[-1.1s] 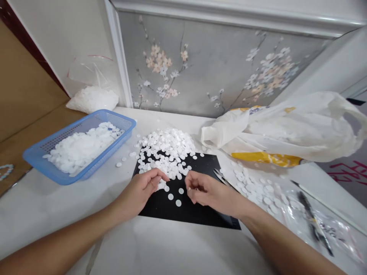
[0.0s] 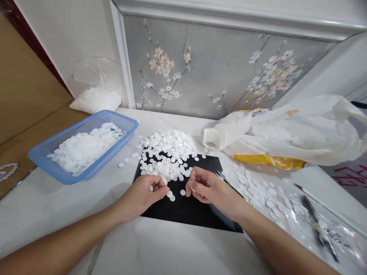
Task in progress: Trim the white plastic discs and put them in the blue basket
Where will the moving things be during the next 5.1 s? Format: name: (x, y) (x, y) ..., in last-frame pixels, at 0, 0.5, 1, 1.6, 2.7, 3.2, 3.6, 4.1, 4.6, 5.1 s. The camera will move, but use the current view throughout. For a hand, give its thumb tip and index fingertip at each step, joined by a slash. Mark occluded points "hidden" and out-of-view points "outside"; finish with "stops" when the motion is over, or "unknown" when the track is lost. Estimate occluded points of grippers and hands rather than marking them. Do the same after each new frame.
metal thread snips: (226, 181) (226, 181) (228, 183) (230, 183) (190, 199) (187, 204) (186, 205) (186, 205) (186, 205) (190, 201)
white plastic disc: (173, 198) (173, 198) (173, 198) (173, 198) (178, 195) (180, 202) (179, 202) (180, 203) stops
handful of white plastic discs: (151, 188) (153, 199) hidden hidden hidden hidden hidden hidden hidden hidden
left hand: (170, 188)/(163, 197) (161, 186)/(165, 193) (129, 144)/(119, 167) (134, 153)/(137, 155) (182, 195)/(180, 193) (183, 203)/(183, 201) (183, 203)/(182, 203) stops
right hand: (187, 186)/(193, 185) (182, 183)/(180, 188) (189, 180)/(185, 183) (226, 184)/(228, 181) (197, 206)/(184, 183) (193, 209)/(180, 192) (192, 211)/(180, 194) (194, 213)/(181, 195) (193, 213)/(181, 197) (200, 208)/(186, 190)

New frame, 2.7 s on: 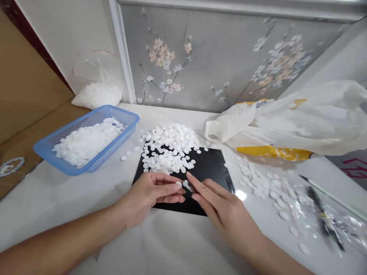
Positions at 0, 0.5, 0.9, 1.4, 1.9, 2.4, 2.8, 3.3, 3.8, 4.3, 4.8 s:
metal thread snips: (191, 188) (188, 194) (187, 195) (187, 195) (187, 195) (191, 191) (195, 183) (197, 189) (222, 172) (210, 171) (222, 181)
white plastic disc: (178, 185) (180, 192) (180, 192) (180, 193) (180, 194) (180, 194) hidden hidden hidden hidden hidden
left hand: (183, 184)/(180, 184) (184, 192)/(183, 191) (184, 192)/(183, 192) (185, 195)/(183, 194) (185, 195)/(184, 195) (184, 195)/(184, 195) (174, 179)/(167, 186) (176, 182)/(173, 192) (180, 187)/(186, 185) (162, 168)/(159, 169) (160, 186)/(160, 181)
right hand: (198, 194)/(185, 173) (194, 198)/(181, 182) (193, 200)/(181, 184) (194, 202)/(182, 185) (194, 202)/(182, 187) (201, 197)/(187, 180) (190, 181)/(187, 183) (190, 187)/(194, 194) (217, 172)/(212, 166) (204, 172)/(202, 169) (174, 187)/(167, 186)

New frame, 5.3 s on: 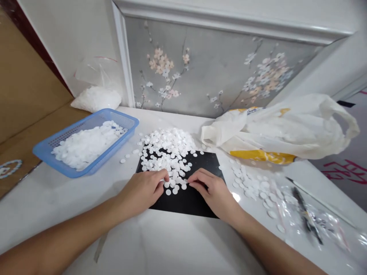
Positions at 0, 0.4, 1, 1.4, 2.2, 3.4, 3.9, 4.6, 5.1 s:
left hand: (162, 181)/(167, 184) (170, 187)/(170, 190) (166, 189)/(167, 186) (175, 182)/(169, 186) (174, 175)/(169, 175) (175, 185)/(175, 193) (167, 172)/(166, 172) (169, 182)/(169, 187) (173, 191)/(171, 197)
right hand: (192, 181)/(188, 184) (188, 188)/(188, 192) (188, 192)/(191, 194) (198, 183)/(198, 184) (195, 181)/(195, 184) (191, 183)/(190, 188) (197, 176)/(196, 179) (186, 186)/(186, 186) (186, 182)/(187, 186)

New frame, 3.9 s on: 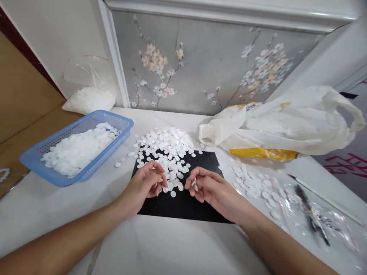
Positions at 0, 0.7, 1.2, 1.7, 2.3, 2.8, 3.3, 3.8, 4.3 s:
left hand: (163, 176)/(162, 176) (165, 186)/(166, 192) (170, 196)/(168, 203) (169, 193)/(171, 196) (163, 184)/(166, 189) (163, 197)/(164, 202) (160, 194)/(162, 194) (168, 194)/(164, 196) (160, 187)/(156, 188)
right hand: (195, 180)/(194, 184) (184, 190)/(184, 190) (184, 185)/(184, 190) (191, 189)/(192, 194) (181, 197)/(174, 197) (186, 185)/(187, 192) (189, 194)/(192, 196) (187, 196)/(182, 198) (192, 184)/(191, 187)

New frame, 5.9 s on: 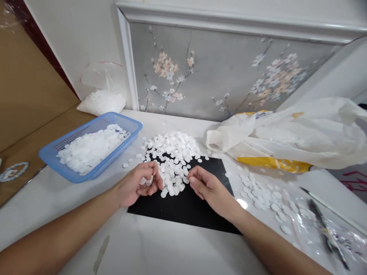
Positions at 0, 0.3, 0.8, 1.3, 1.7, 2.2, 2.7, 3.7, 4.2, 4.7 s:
left hand: (154, 180)/(153, 176) (164, 187)/(161, 192) (166, 197)/(161, 196) (177, 199)/(172, 199) (175, 180)/(173, 194) (158, 177)/(157, 174) (165, 192)/(163, 193) (169, 192)/(173, 196) (167, 192)/(167, 197) (170, 176)/(162, 181)
right hand: (190, 177)/(191, 183) (184, 185)/(184, 189) (188, 183)/(192, 185) (175, 195)/(181, 203) (176, 193)/(184, 203) (186, 183)/(183, 185) (183, 187)/(185, 192) (184, 193)/(188, 195) (187, 197)/(187, 198) (189, 190)/(193, 190)

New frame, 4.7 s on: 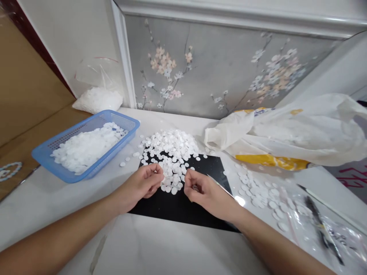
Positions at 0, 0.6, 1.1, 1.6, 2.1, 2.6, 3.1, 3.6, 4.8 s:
left hand: (166, 175)/(159, 180) (164, 168)/(165, 184) (163, 190)/(162, 188) (162, 187)/(164, 190) (162, 185)/(162, 192) (165, 184)/(161, 189) (165, 182)/(157, 187) (162, 190)/(160, 192) (164, 193)/(165, 195)
right hand: (186, 190)/(190, 189) (179, 191)/(174, 196) (181, 186)/(183, 193) (181, 188)/(177, 188) (181, 191)/(180, 195) (186, 188)/(185, 191) (181, 183)/(180, 189) (179, 195)/(180, 199) (176, 196)/(174, 200)

